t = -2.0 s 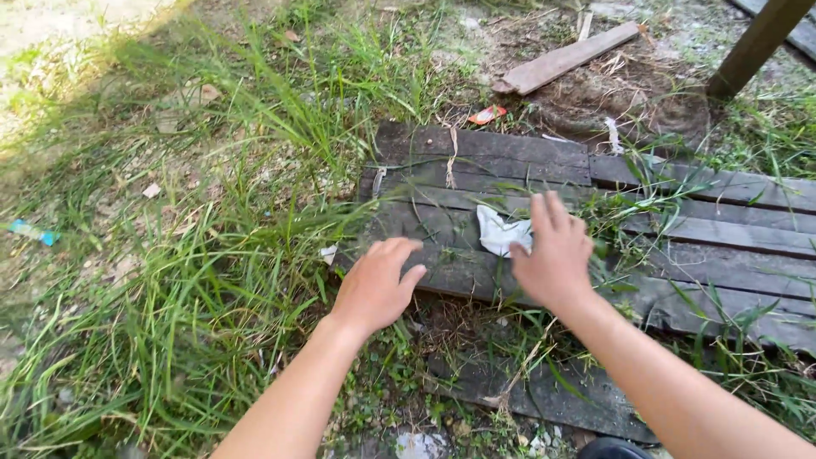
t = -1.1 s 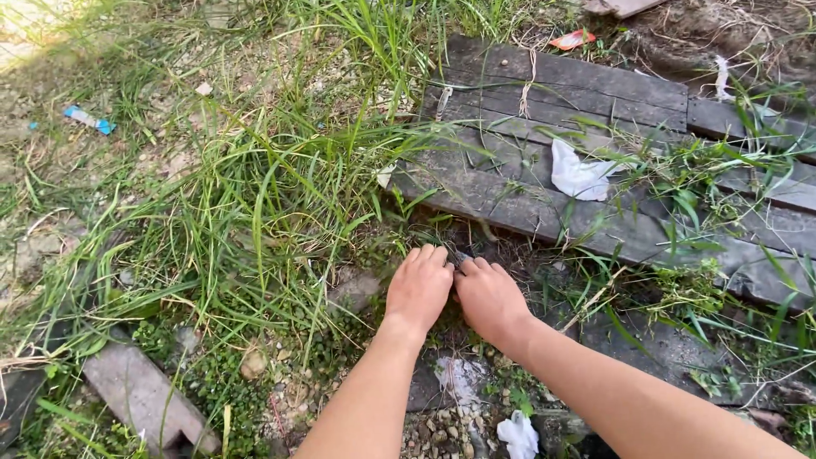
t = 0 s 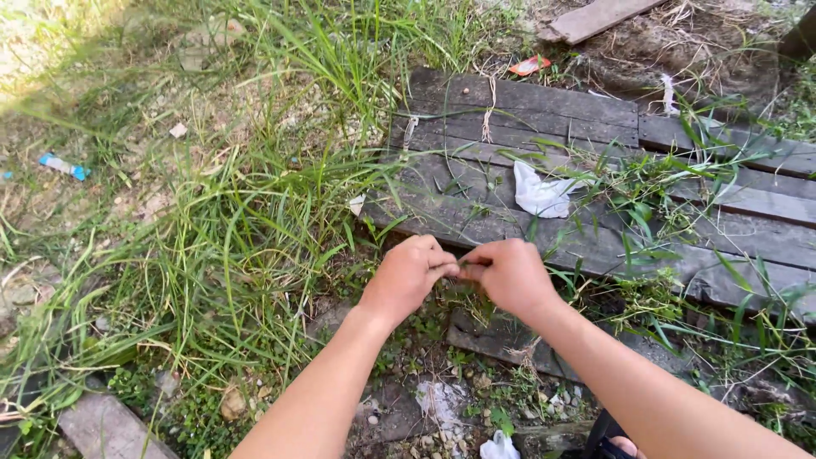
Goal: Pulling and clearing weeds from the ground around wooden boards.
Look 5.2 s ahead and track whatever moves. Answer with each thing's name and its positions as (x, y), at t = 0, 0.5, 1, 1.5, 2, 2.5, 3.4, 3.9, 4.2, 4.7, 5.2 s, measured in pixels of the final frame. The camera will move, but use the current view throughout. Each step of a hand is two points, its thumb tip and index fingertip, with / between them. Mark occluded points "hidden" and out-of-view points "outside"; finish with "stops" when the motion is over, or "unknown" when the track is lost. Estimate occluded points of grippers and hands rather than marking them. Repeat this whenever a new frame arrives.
grass clump with pale roots: (533, 347) (533, 347) (533, 347) (533, 347) (533, 347) (615, 269) (594, 315) (636, 284) (642, 269) (685, 168) hidden
small dark green weed sprig: (460, 265) (532, 201) hidden hidden hidden hidden hidden hidden hidden hidden hidden
left hand: (453, 273)/(454, 266) (547, 218)/(548, 157) (581, 222)/(588, 185) (544, 283)/(578, 266) (582, 323)/(594, 289) (631, 287)/(621, 285) (602, 298)/(602, 272) (628, 258)/(613, 254) (640, 245)/(628, 248) (662, 189)/(665, 73) (395, 82)/outside
right hand: (468, 272)/(464, 263) (548, 186)/(526, 182) (754, 175)/(815, 153) (585, 318)/(586, 298) (588, 330)/(596, 292) (592, 320)/(586, 301) (575, 303)/(576, 289) (612, 282)/(606, 263) (629, 276)/(618, 255) (762, 172)/(746, 114) outside

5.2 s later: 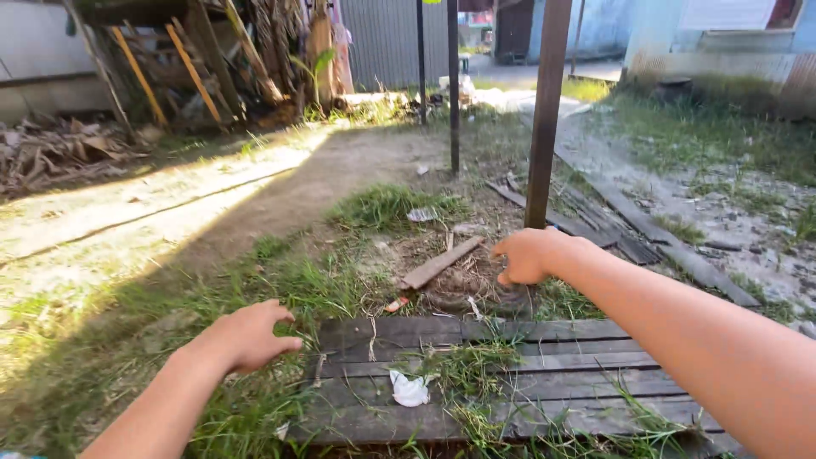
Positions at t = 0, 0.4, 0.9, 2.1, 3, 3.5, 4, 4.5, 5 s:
left hand: (297, 345)/(289, 317) (246, 341)/(242, 322) (253, 385)/(241, 337) (130, 453)/(166, 411) outside/(138, 423) outside outside outside outside
right hand: (500, 280)/(492, 252) (443, 289)/(443, 259) (390, 327)/(398, 301) (314, 381)/(317, 352) (273, 370)/(270, 341) (276, 415)/(276, 399) outside outside outside

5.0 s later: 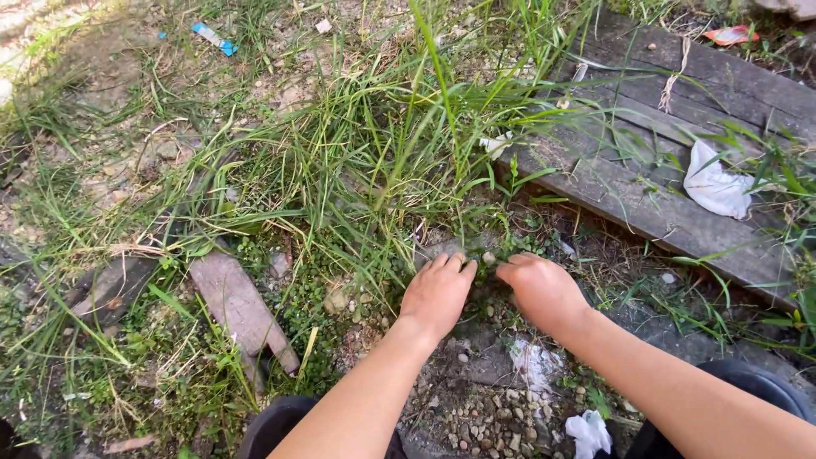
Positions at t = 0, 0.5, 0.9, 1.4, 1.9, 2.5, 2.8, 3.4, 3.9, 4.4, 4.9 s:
small bunch of leafy weed sprigs: hidden hidden hidden hidden hidden hidden (530, 266) (520, 268) (678, 183) hidden hidden
left hand: (458, 285)/(471, 263) (447, 278)/(455, 274) (457, 283)/(465, 278) (464, 288)/(468, 293) (466, 273)/(473, 275) (466, 274)/(477, 269) (466, 276)/(472, 277) (514, 266)/(516, 257) (569, 195)/(552, 144) (507, 197)/(482, 180) (473, 255)/(489, 216)
right hand: (520, 294)/(504, 281) (548, 287)/(538, 256) (557, 279)/(541, 255) (559, 263)/(550, 258) (532, 273)/(525, 245) (546, 276)/(526, 263) (546, 270)/(533, 262) (522, 270)/(505, 255) (701, 175)/(688, 169) (733, 184)/(783, 148) (540, 262)/(526, 233)

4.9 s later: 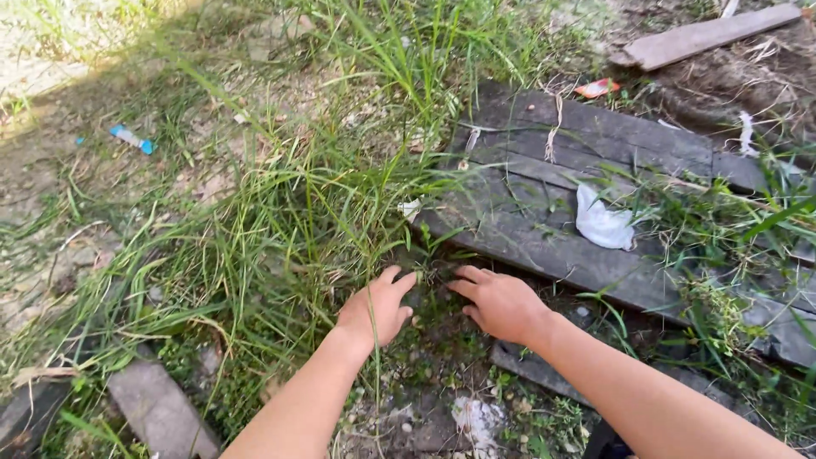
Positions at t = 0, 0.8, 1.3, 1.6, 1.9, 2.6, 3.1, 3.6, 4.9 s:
left hand: (405, 316)/(416, 276) (412, 297)/(413, 301) (424, 340)/(419, 343) (416, 354)/(400, 330) (419, 359)/(391, 344) (397, 359)/(381, 367) (416, 319)/(406, 330) (479, 267)/(470, 229) (392, 295)/(399, 266)
right hand: (467, 313)/(451, 287) (475, 307)/(462, 300) (467, 339)/(471, 317) (463, 376)/(460, 330) (460, 357)/(467, 337) (481, 342)/(483, 339) (438, 315)/(427, 324) (485, 228)/(469, 231) (443, 280)/(438, 263)

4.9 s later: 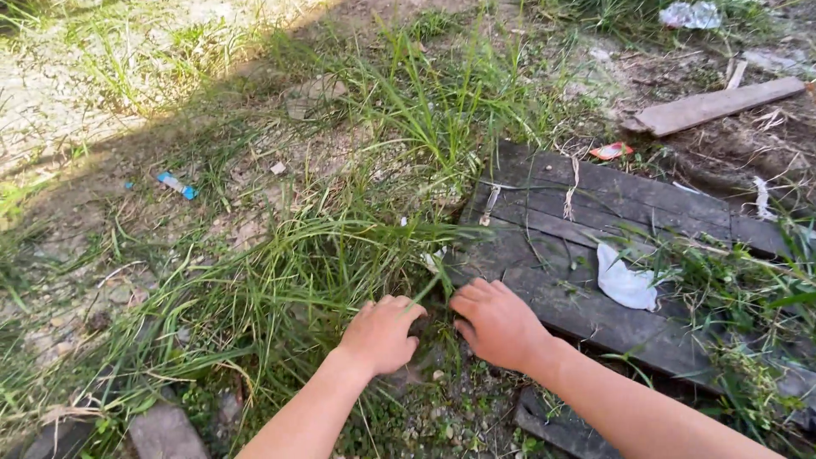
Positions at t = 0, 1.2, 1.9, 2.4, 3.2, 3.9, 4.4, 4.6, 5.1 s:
broad-bladed green grass seedling: (442, 283) (435, 308) (435, 304) (541, 266) hidden hidden hidden hidden hidden
long thin grass stalk: hidden hidden hidden hidden (335, 280) (338, 290) (344, 292) (388, 304) (454, 286)
left hand: (411, 342)/(418, 313) (424, 371)/(429, 338) (422, 365)/(425, 336) (399, 350)/(402, 335) (369, 347)/(372, 346) (374, 350)/(377, 349) (379, 353)/(379, 356) (410, 356)/(413, 356) (414, 315)/(411, 277)
right hand: (460, 330)/(456, 313) (463, 343)/(457, 325) (462, 329)/(458, 320) (520, 277)/(530, 279) (562, 274)/(640, 260) (416, 365)/(395, 326) (406, 363)/(396, 331) (430, 358)/(425, 353) (485, 304)/(481, 306)

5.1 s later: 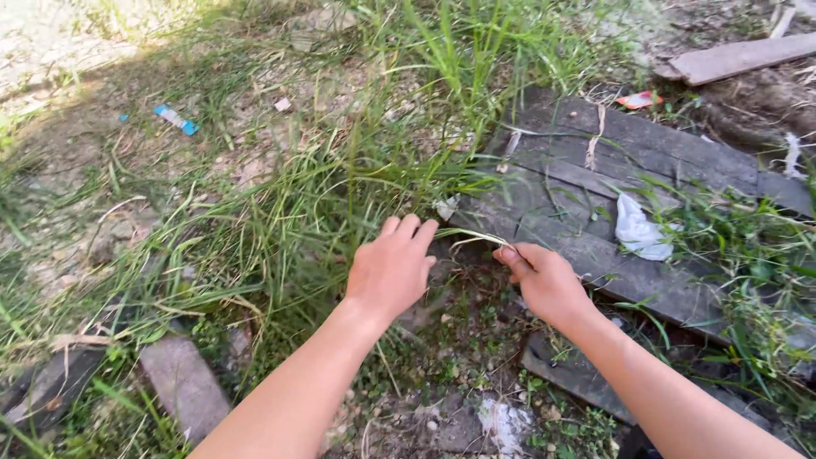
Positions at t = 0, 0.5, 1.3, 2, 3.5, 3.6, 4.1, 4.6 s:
long thin grass stalk: (472, 236) (613, 225) hidden hidden hidden hidden hidden hidden
left hand: (433, 262)/(431, 223) (438, 229)/(429, 182) unknown
right hand: (504, 255)/(498, 257) (670, 258)/(711, 210) unknown

